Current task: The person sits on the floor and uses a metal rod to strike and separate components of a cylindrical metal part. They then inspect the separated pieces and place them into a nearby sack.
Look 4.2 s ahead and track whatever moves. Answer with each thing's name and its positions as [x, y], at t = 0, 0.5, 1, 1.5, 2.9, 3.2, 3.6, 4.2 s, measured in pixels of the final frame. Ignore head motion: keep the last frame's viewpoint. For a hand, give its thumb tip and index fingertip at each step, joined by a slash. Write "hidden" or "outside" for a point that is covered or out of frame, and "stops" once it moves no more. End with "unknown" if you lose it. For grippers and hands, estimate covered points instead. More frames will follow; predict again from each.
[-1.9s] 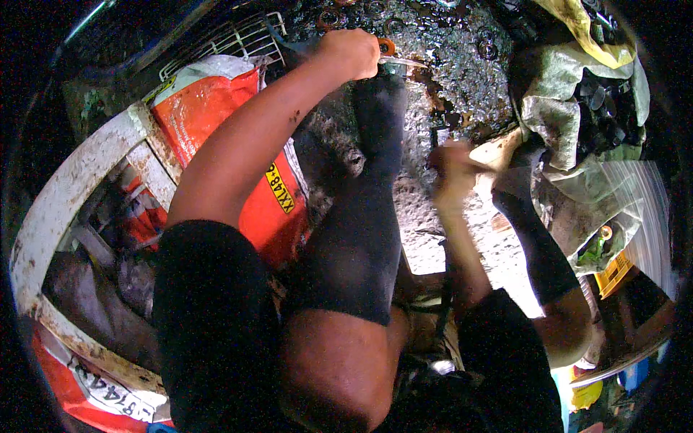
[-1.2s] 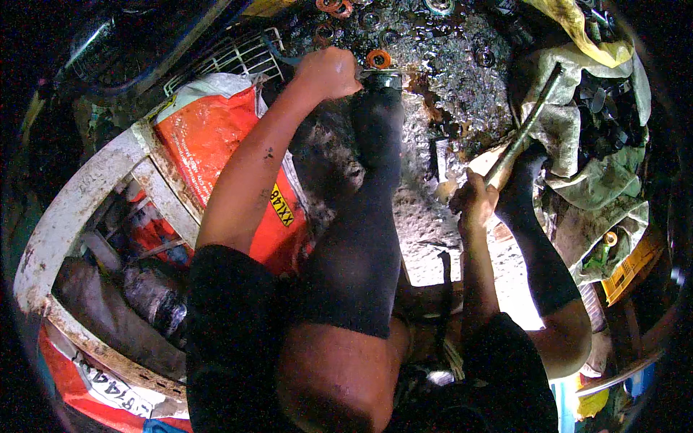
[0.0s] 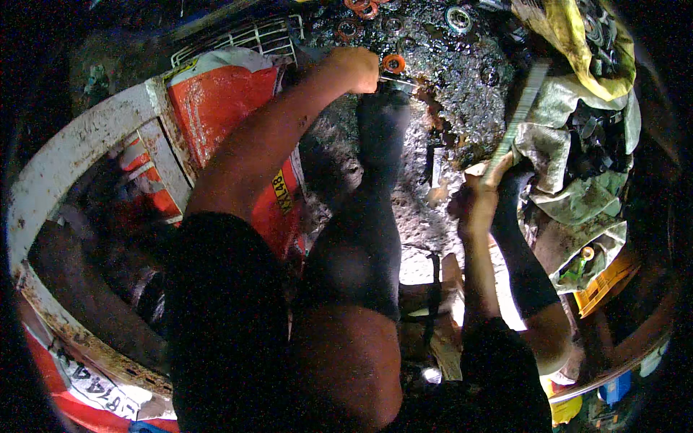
long metal rod: [516, 122] [531, 134] [539, 135] [489, 117] [491, 127] [495, 122] [564, 245] [566, 234]
knife: [394, 80] [396, 73] [401, 79] [401, 77] [430, 44] [406, 41] [384, 40] [399, 58]
left hand: [369, 82]/[365, 73] [381, 83]/[368, 65] [373, 86]/[366, 73] [372, 82]/[366, 71] [393, 67]/[385, 53] [377, 71]/[368, 51] [380, 52]/[365, 37] [422, 92]/[409, 74]
right hand: [465, 176]/[468, 191] [473, 175]/[477, 198] [466, 178]/[465, 198] [438, 175]/[440, 192] [456, 174]/[455, 192] [457, 198]/[454, 199] [515, 298]/[495, 302] [501, 294]/[500, 293]

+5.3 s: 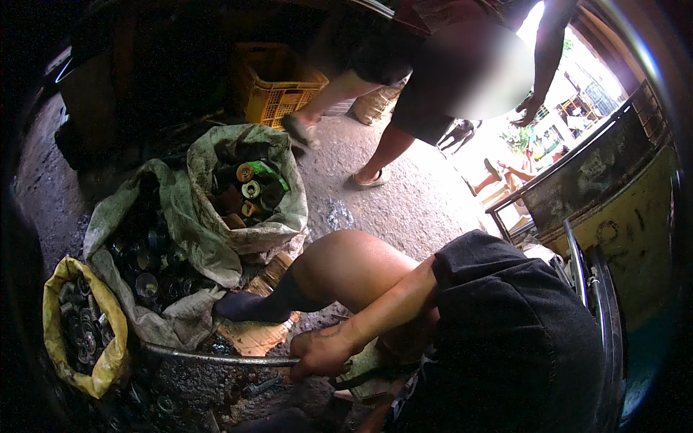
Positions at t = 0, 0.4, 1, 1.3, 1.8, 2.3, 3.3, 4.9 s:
long metal rod: [222, 358] [221, 359] [222, 369] [210, 350] [209, 328] [181, 326] [208, 327] [230, 297]
knife: [212, 422] [213, 424] hidden hidden hidden hidden hidden [89, 409]
left hand: [230, 392]/[223, 398] [231, 393]/[224, 398] [217, 401]/[208, 402] [163, 426]/[148, 420] [125, 368]/[155, 359] [147, 388]/[162, 380] [144, 403]/[166, 397] outside/[136, 423]
right hand: [293, 378]/[320, 378] [292, 381]/[321, 379] [292, 395]/[313, 389] [276, 372]/[296, 371] [264, 356]/[282, 355] [232, 356]/[245, 360] [271, 364]/[289, 366] [290, 354]/[308, 351]

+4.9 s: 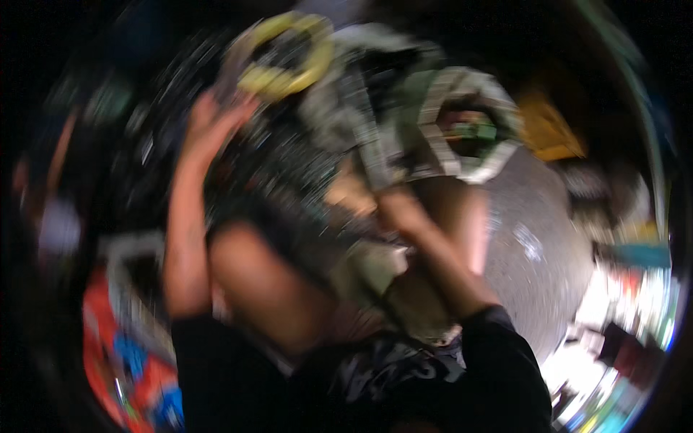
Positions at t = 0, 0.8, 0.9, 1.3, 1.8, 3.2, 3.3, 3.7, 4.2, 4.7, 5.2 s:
long metal rod: [366, 135] [312, 157] [301, 163] [290, 181] [288, 185] [319, 173] [322, 161] [302, 167] [286, 177] [288, 186] [319, 170]
knife: [230, 74] [258, 208] [257, 208] [258, 204] [263, 203] [252, 216] [251, 215] [252, 218] [255, 209] stops
left hand: [231, 105]/[239, 107] [254, 222]/[249, 221] [252, 221]/[247, 220] [252, 218]/[246, 217] [256, 217]/[252, 216] [244, 230]/[238, 230] [243, 225]/[238, 226] [243, 231]/[240, 230] [247, 222]/[245, 219] stops
right hand: [347, 198]/[355, 211] [324, 207]/[332, 215] [312, 211]/[319, 220] [306, 223]/[314, 230] [308, 224]/[316, 228] [328, 215]/[334, 223] [329, 207]/[335, 215] [313, 209]/[320, 214] [301, 221]/[309, 227] [289, 223]/[303, 227] [283, 213]/[292, 222]

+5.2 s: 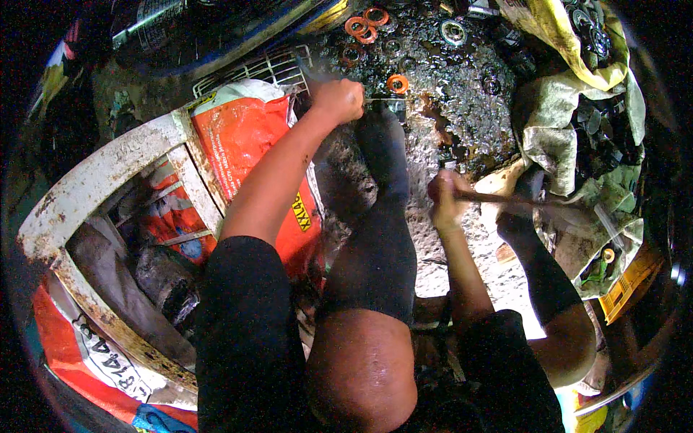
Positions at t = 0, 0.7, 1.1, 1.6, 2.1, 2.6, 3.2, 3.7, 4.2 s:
long metal rod: [536, 206] [524, 157] [517, 136] stops
knife: [381, 100] [342, 46] [336, 46] [336, 46] [336, 46] [336, 46] [336, 46] [336, 46] hidden
left hand: [357, 105]/[353, 100] [349, 82]/[315, 34] [313, 168]/[306, 132] unknown
right hand: [441, 173]/[436, 187] [539, 204]/[564, 204] [536, 349]/[545, 336] [514, 395]/[528, 371] [484, 349]/[495, 333] [480, 343]/[490, 331] [482, 347]/[494, 333] [476, 344]/[488, 330] [476, 351]/[487, 329]

